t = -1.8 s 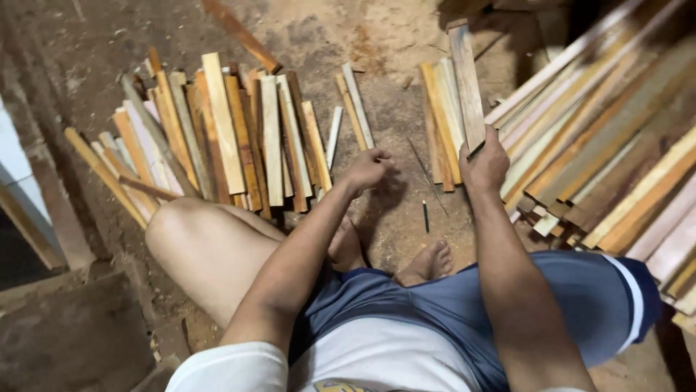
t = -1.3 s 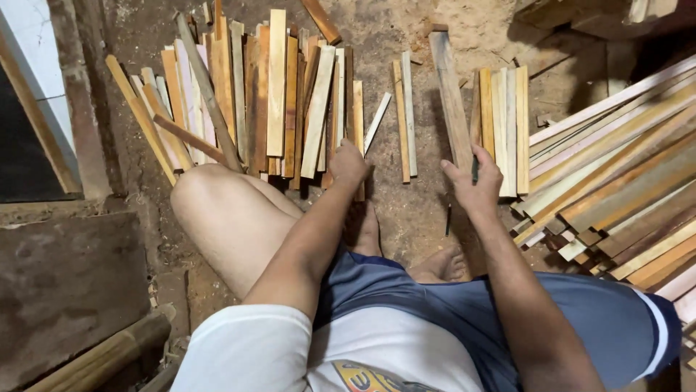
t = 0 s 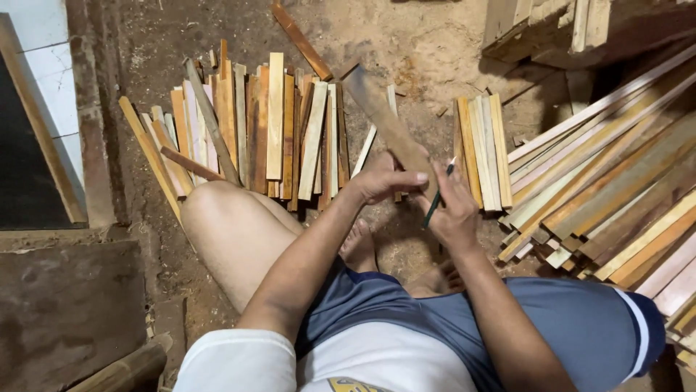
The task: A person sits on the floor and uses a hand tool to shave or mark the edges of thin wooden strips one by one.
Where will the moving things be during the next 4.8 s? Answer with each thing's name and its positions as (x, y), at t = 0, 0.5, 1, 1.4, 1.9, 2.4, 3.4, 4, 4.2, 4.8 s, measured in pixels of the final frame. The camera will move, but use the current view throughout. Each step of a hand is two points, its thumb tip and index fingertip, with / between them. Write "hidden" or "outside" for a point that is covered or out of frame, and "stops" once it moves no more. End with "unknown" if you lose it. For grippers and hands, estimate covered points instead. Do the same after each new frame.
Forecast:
wooden marking template with end stop: (391, 131) (378, 142) (375, 142) (371, 143) (401, 165) (402, 158) (440, 121) (516, 126) (509, 133) (447, 126)
dark green pencil: (437, 198) (435, 203) (434, 203) (436, 206) (454, 163) (464, 162) (471, 202) (508, 181) (505, 184) (459, 186)
pale pink wooden strip: (385, 124) (382, 125) (385, 128) (383, 131) (407, 132) (414, 131) (409, 133) (503, 130) (485, 149) (485, 149)
left hand: (428, 177)/(428, 152) (424, 177)/(426, 151) (420, 173)/(422, 151) (420, 176)/(421, 152) (426, 215)/(432, 197) (430, 214)/(435, 191) (428, 172)/(429, 153) (449, 190)/(444, 167) (435, 191)/(432, 180) (393, 196)/(387, 190)
right hand: (417, 196)/(435, 167) (413, 200)/(430, 174) (411, 199)/(427, 175) (415, 203)/(430, 177) (432, 131)/(410, 132) (434, 126)/(415, 138) (431, 192)/(457, 170) (499, 182)/(519, 168) (493, 185)/(512, 171) (439, 180)/(461, 166)

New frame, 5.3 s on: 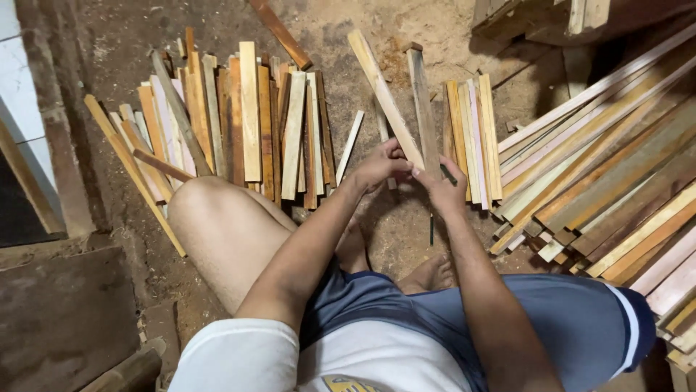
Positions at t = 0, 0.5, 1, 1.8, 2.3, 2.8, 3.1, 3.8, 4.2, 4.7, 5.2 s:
wooden marking template with end stop: (424, 112) (415, 111) (371, 145) (366, 150) (384, 152) (383, 152) (339, 140) (405, 119) (459, 106) (504, 121) (422, 120)
dark green pencil: (448, 174) (460, 198) (433, 205) (439, 219) (448, 186) (457, 183) (472, 203) (450, 192) (461, 177) (492, 169) (440, 186)
light tan wooden strip: (385, 100) (369, 163) (362, 169) (367, 182) (394, 161) (394, 158) (346, 155) (396, 122) (446, 110) (494, 124) (487, 153)
left hand: (415, 164)/(413, 147) (413, 163)/(412, 145) (413, 177)/(414, 153) (412, 187)/(415, 157) (435, 206)/(437, 185) (429, 214)/(432, 189) (379, 163)/(378, 132) (423, 158)/(421, 140) (447, 164)/(439, 138) (454, 183)/(448, 159) (337, 153)/(329, 152)
right hand: (414, 173)/(436, 158) (430, 184)/(456, 156) (412, 202)/(426, 179) (429, 198)/(447, 172) (421, 152)/(404, 160) (424, 149)/(405, 157) (452, 188)/(443, 196) (417, 195)/(437, 167) (440, 170)/(464, 152) (487, 177)/(504, 162) (422, 180)/(443, 160)

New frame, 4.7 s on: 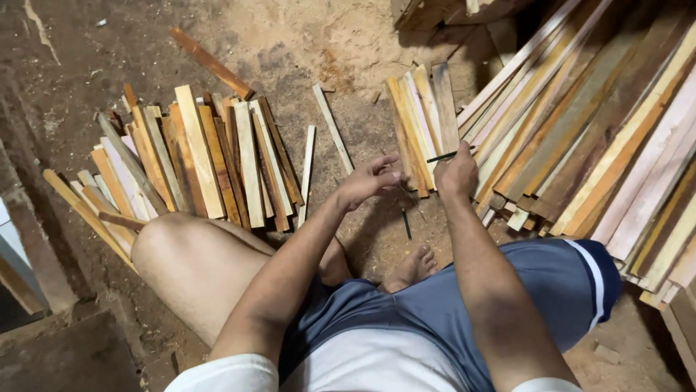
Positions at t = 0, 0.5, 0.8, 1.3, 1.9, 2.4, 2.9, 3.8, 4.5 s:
wooden marking template with end stop: (446, 109) (365, 125) (350, 140) (356, 123) (336, 121) (302, 162) (302, 164) (311, 170) (268, 167)
dark green pencil: (447, 156) (397, 182) (385, 191) (391, 184) (384, 197) (370, 207) (372, 208) (393, 194) (412, 194)
light tan wooden strip: (432, 114) (434, 133) stops
pale cream wooden strip: (249, 163) (249, 163) (249, 160) (302, 151) (310, 147) (301, 151) (302, 154) (307, 163) (265, 161)
left hand: (405, 177)/(399, 156) (299, 173)/(292, 173) (262, 190)/(250, 186) (340, 178)/(331, 166) (355, 178)/(353, 152) (346, 183)/(343, 154) (345, 183)/(343, 155) (361, 203)/(358, 172) (308, 185)/(304, 150)
right hand: (444, 164)/(456, 146) (379, 181)/(394, 157) (367, 190)/(380, 165) (368, 184)/(383, 161) (362, 189)/(378, 157) (354, 203)/(358, 179) (354, 202)/(361, 180) (360, 175)/(353, 186) (381, 183)/(375, 185)

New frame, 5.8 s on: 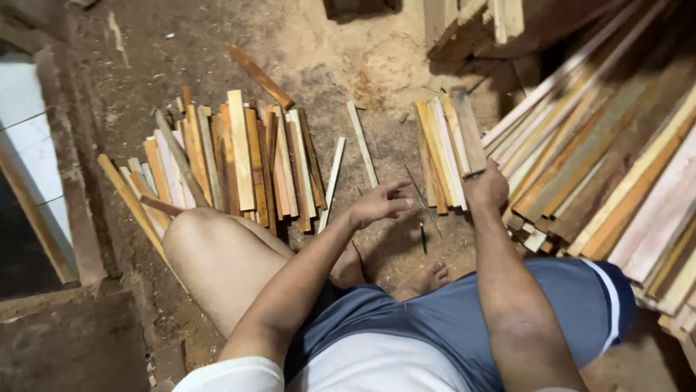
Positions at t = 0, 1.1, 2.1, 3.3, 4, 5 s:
wooden marking template with end stop: (468, 131) (349, 159) (350, 160) (347, 135) (314, 167) (355, 175)
dark green pencil: (474, 173) (385, 201) (388, 201) (397, 203) (382, 206) (394, 166)
pale cream wooden strip: (475, 136) (453, 156) stops
wide pale yellow wooden strip: (240, 149) (240, 149) (236, 137) (315, 150) (319, 151) (351, 134)
left hand: (414, 204)/(409, 180) (285, 192)/(279, 187) (254, 177)/(249, 178) (349, 173)/(349, 158) (350, 179)/(344, 152) (385, 214)/(386, 190)
right hand: (471, 176)/(481, 169) (365, 204)/(377, 184) (362, 205)/(379, 184) (374, 195)/(389, 169) (362, 208)/(371, 179) (358, 137)/(346, 148)

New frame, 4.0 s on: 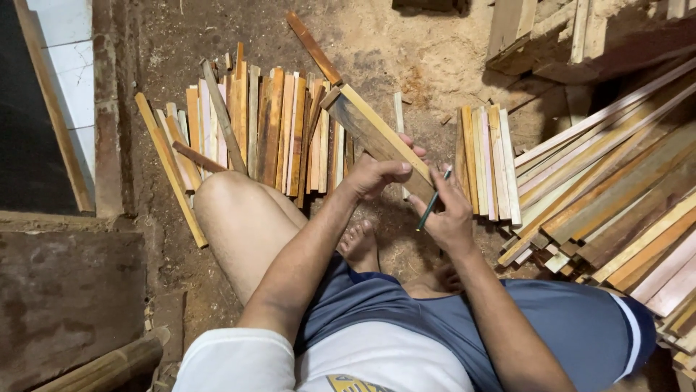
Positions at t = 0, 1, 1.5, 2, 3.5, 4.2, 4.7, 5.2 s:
wooden marking template with end stop: (375, 147) (412, 164) (381, 143) (375, 135) (468, 124) (439, 140) (427, 134) (432, 129)
dark green pencil: (434, 200) (469, 162) (478, 199) (475, 201) (481, 188) (458, 197) (449, 190) (461, 196)
wide pale yellow wooden strip: (386, 132) (418, 123) (393, 135) (387, 129) (513, 170) stops
orange wooden strip: (297, 136) (297, 136) (297, 136) (297, 136) (297, 136) (295, 131) (327, 119) (377, 135)
left hand: (411, 167)/(409, 139) (434, 209)/(440, 186) (410, 171)/(410, 138) (399, 151)/(396, 121) (288, 149)/(289, 150) (288, 156)/(290, 158) (345, 132)/(338, 132) (396, 154)/(396, 134)
right hand: (411, 198)/(430, 171) (441, 125)/(422, 134) (451, 180)/(440, 182) (457, 175)/(454, 170) (458, 177)/(482, 168) (434, 191)/(454, 178) (418, 186)/(437, 174) (418, 192)/(440, 176)

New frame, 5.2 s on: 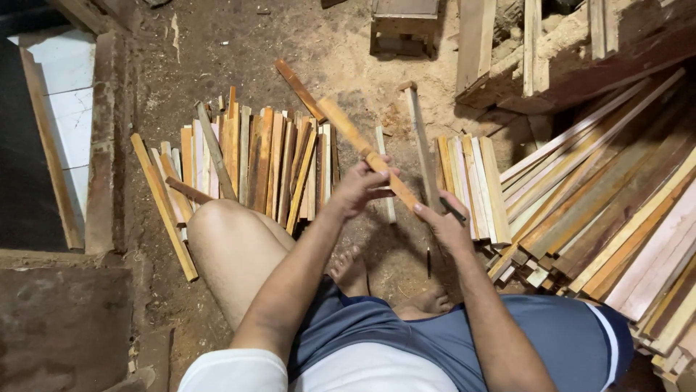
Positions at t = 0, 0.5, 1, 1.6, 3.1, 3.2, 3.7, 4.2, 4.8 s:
wooden marking template with end stop: (422, 150) (365, 164) (365, 170) (385, 192) (446, 140) (448, 138) (465, 144) (523, 161) (409, 162)
dark green pencil: (452, 210) (417, 220) (419, 225) (427, 184) (471, 218) (473, 216) (479, 202) (520, 206) (436, 213)
orange wooden strip: (372, 156) (372, 155) (371, 159) (385, 151) (395, 182) (396, 180) (453, 146) (511, 153) (502, 180)
left hand: (390, 173)/(389, 155) (410, 195)/(409, 174) (404, 194)/(404, 174) (414, 238)/(417, 221) (400, 197)/(402, 181) (401, 197)/(403, 181) (413, 209)/(409, 182) (412, 212)/(410, 195) (347, 220)/(342, 216)
right hand: (412, 208)/(432, 193) (398, 216)/(412, 191) (405, 219)/(416, 200) (402, 155)/(388, 156) (433, 202)/(452, 188) (439, 203)/(457, 188) (456, 195)/(474, 180) (510, 209)/(528, 197) (415, 209)/(430, 193)

